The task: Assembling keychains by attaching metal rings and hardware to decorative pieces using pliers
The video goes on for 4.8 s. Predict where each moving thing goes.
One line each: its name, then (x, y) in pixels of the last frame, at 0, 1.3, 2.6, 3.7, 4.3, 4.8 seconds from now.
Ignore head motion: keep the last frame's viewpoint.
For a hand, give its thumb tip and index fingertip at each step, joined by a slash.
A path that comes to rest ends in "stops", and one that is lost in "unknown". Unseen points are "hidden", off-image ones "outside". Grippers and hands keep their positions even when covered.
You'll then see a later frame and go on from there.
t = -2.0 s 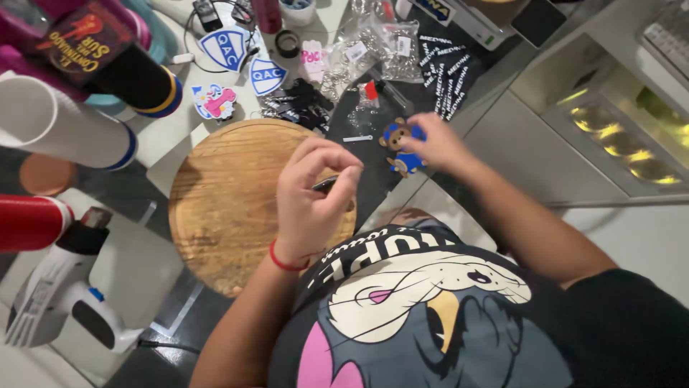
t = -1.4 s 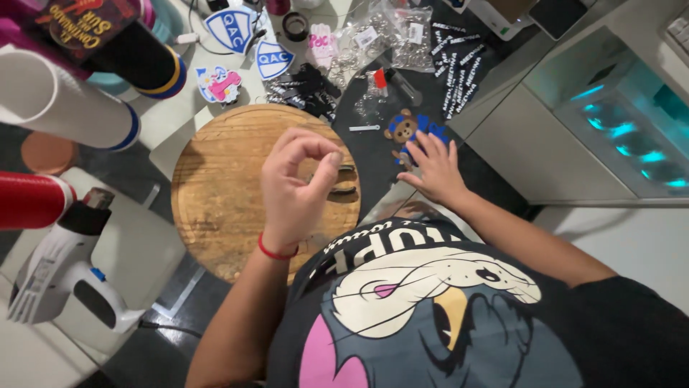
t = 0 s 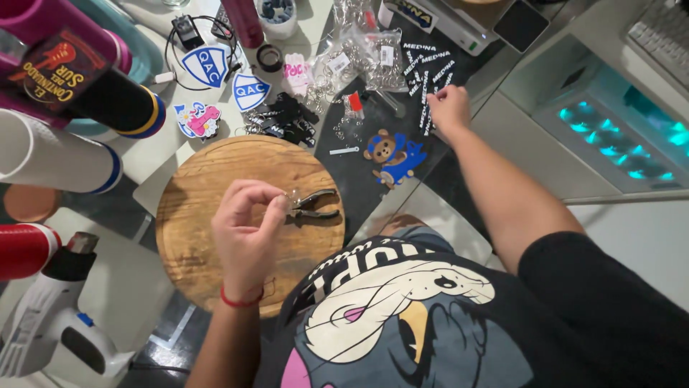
needle-nose pliers: (310, 205) (310, 205) (310, 205) (364, 186) (335, 198) (343, 196)
black MEDINA tag: (430, 112) (382, 137) (338, 159) (286, 202) (283, 207) (282, 210)
metal keyring with chain: (292, 200) (316, 185) (299, 199) (280, 234) (271, 244) hidden
left hand: (283, 198)/(280, 195) (303, 185)/(299, 180) (292, 196)/(292, 198) (253, 200)/(253, 198) (257, 208)/(254, 209) (263, 215)/(265, 216)
right hand: (427, 97)/(438, 99) (347, 168)/(349, 153) (338, 164)/(337, 173) (363, 195)/(370, 185) (347, 206)/(359, 195) (352, 198)/(375, 198)

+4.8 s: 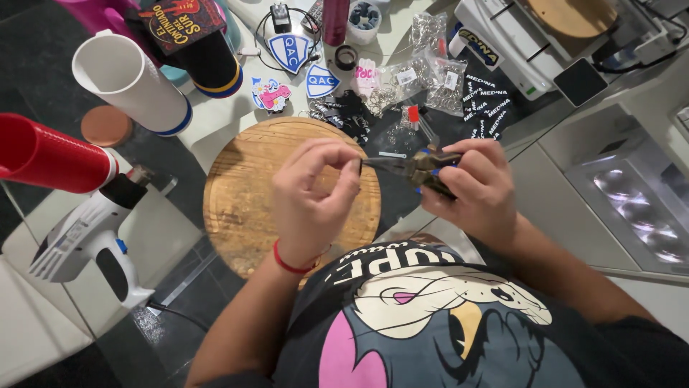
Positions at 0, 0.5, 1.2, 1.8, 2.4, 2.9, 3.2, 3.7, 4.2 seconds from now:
bear-in-blue-airplane cutout: (430, 172) (430, 172) (430, 172) (430, 172) (430, 172) (430, 172) (430, 172) (430, 172) (465, 187)
needle-nose pliers: (418, 168) (424, 185) (415, 194) (427, 169) (342, 204) (352, 204) stops
black MEDINA tag: (360, 168) (374, 184) (381, 194) (364, 173) (352, 162) (367, 166) (369, 160) (330, 122) (330, 122)
metal keyring with chain: hidden hidden (362, 170) hidden hidden (352, 156) (343, 173) hidden hidden
left hand: (355, 160)/(357, 160) (355, 163)/(361, 164) (352, 161)/(363, 175) (346, 160)/(348, 158) (330, 139)/(331, 139) (351, 152)/(351, 151) (340, 181)/(335, 171) (333, 188)/(332, 180) (354, 187)/(354, 179)
right hand: (421, 175)/(441, 179) (420, 191)/(434, 195) (417, 208)/(432, 215) (435, 191)/(440, 196) (339, 215)/(348, 202) (377, 166)/(374, 167) (383, 162)/(382, 153) (382, 141)/(384, 130) (417, 243)/(419, 196)

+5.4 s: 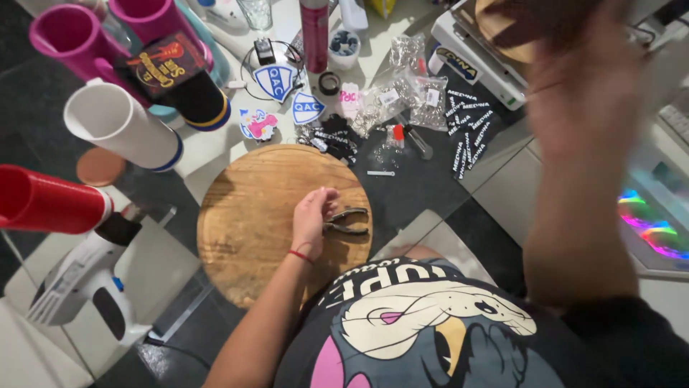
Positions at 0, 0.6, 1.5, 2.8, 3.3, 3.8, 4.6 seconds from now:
bear-in-blue-airplane cutout: (544, 22) (399, 193) (410, 196) (431, 176) (497, 178) (524, 254) (486, 208)
left hand: (324, 190)/(334, 193) (328, 198)/(332, 195) (370, 179)/(370, 170) (393, 222)/(396, 202) (391, 205)/(392, 179) stops
right hand: (599, 13)/outside (393, 234)/(388, 211) (409, 207)/(425, 188) (446, 172)/(450, 154) (453, 194)/(446, 190) (430, 234)/(451, 257) (429, 196)/(431, 217)

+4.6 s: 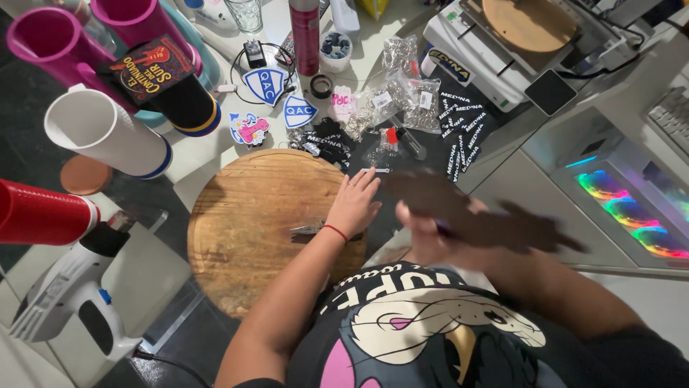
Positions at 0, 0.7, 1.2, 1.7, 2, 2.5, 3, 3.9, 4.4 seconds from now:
bear-in-blue-airplane cutout: (474, 216) (409, 200) stops
left hand: (380, 205)/(379, 180) (369, 202)/(370, 187) (348, 172)/(372, 181) (348, 175)/(367, 181) (340, 176)/(359, 180) (301, 170)/(325, 168) (338, 158)/(339, 155) (373, 157)/(370, 153) (371, 156)/(369, 152)
right hand: (417, 204)/(418, 225) (437, 180)/(441, 182) (433, 190)/(438, 170) (428, 177)/(441, 174) (436, 164)/(446, 160) (439, 138)/(446, 137) (433, 161)/(444, 158) (424, 184)/(426, 183) (425, 185)/(426, 183)

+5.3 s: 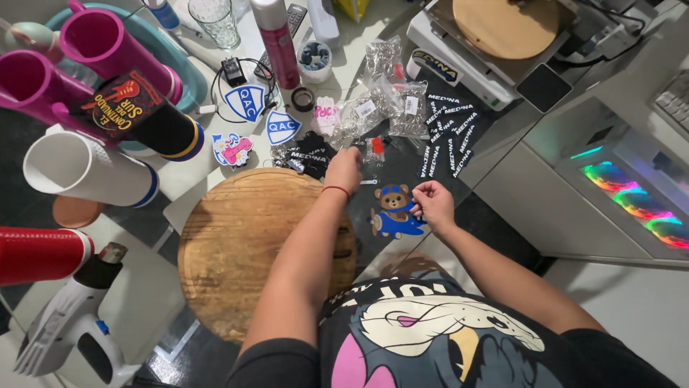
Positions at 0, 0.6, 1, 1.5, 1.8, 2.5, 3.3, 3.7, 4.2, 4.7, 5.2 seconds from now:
small metal jump ring: hidden hidden hidden hidden hidden hidden (369, 211) (356, 217) (365, 206) (363, 214) (350, 206)
left hand: (356, 173)/(359, 163) (352, 162)/(356, 156) (352, 162)/(360, 157) (360, 160)/(360, 159) (356, 161)/(354, 161) (362, 162)/(362, 160) (367, 218)/(370, 201) (351, 224)/(356, 216) (363, 210)/(361, 210) (364, 220)/(364, 217) (346, 209)/(346, 208)
right hand: (414, 190)/(416, 188) (415, 188)/(416, 187) (414, 188)/(416, 187) (414, 190)/(416, 189) (414, 191)/(415, 189) (414, 191)/(415, 190) (371, 213)/(369, 207) (356, 221)/(352, 216) (372, 206)/(367, 203) (367, 216)/(365, 212) (356, 206)/(351, 200)

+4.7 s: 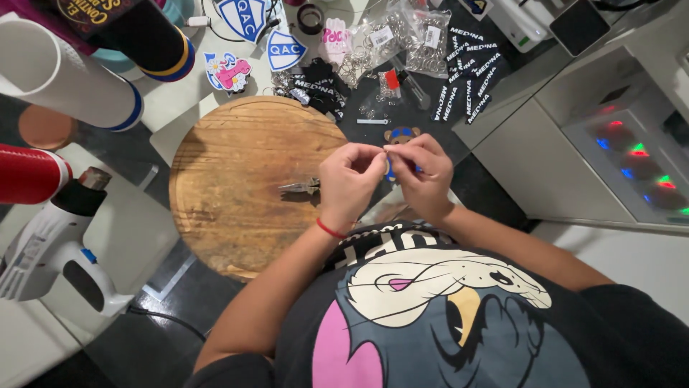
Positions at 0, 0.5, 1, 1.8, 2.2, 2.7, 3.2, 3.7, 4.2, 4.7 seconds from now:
small metal jump ring: (384, 150) (369, 142) (326, 169) (331, 165) (332, 163) (356, 152) (382, 154) (392, 150) (390, 154) (377, 156)
metal keyring with chain: hidden hidden hidden hidden (357, 88) (398, 96) (423, 142) (418, 151) (416, 153) (393, 150)
left hand: (385, 157)/(384, 154) (366, 144)/(366, 142) (321, 169)/(324, 173) (329, 166)/(329, 169) (330, 165)/(330, 164) (356, 156)/(355, 156) (378, 156)/(378, 157) (376, 148)/(384, 156) (373, 155)/(380, 165) (369, 160)/(369, 163)
right hand: (390, 151)/(388, 146) (373, 143)/(370, 136) (363, 81)/(368, 79) (359, 88)/(351, 81) (356, 93)/(361, 85) (397, 102)/(402, 83) (408, 152)/(424, 139) (395, 159)/(418, 150) (398, 158)/(428, 148) (379, 162)/(383, 149)

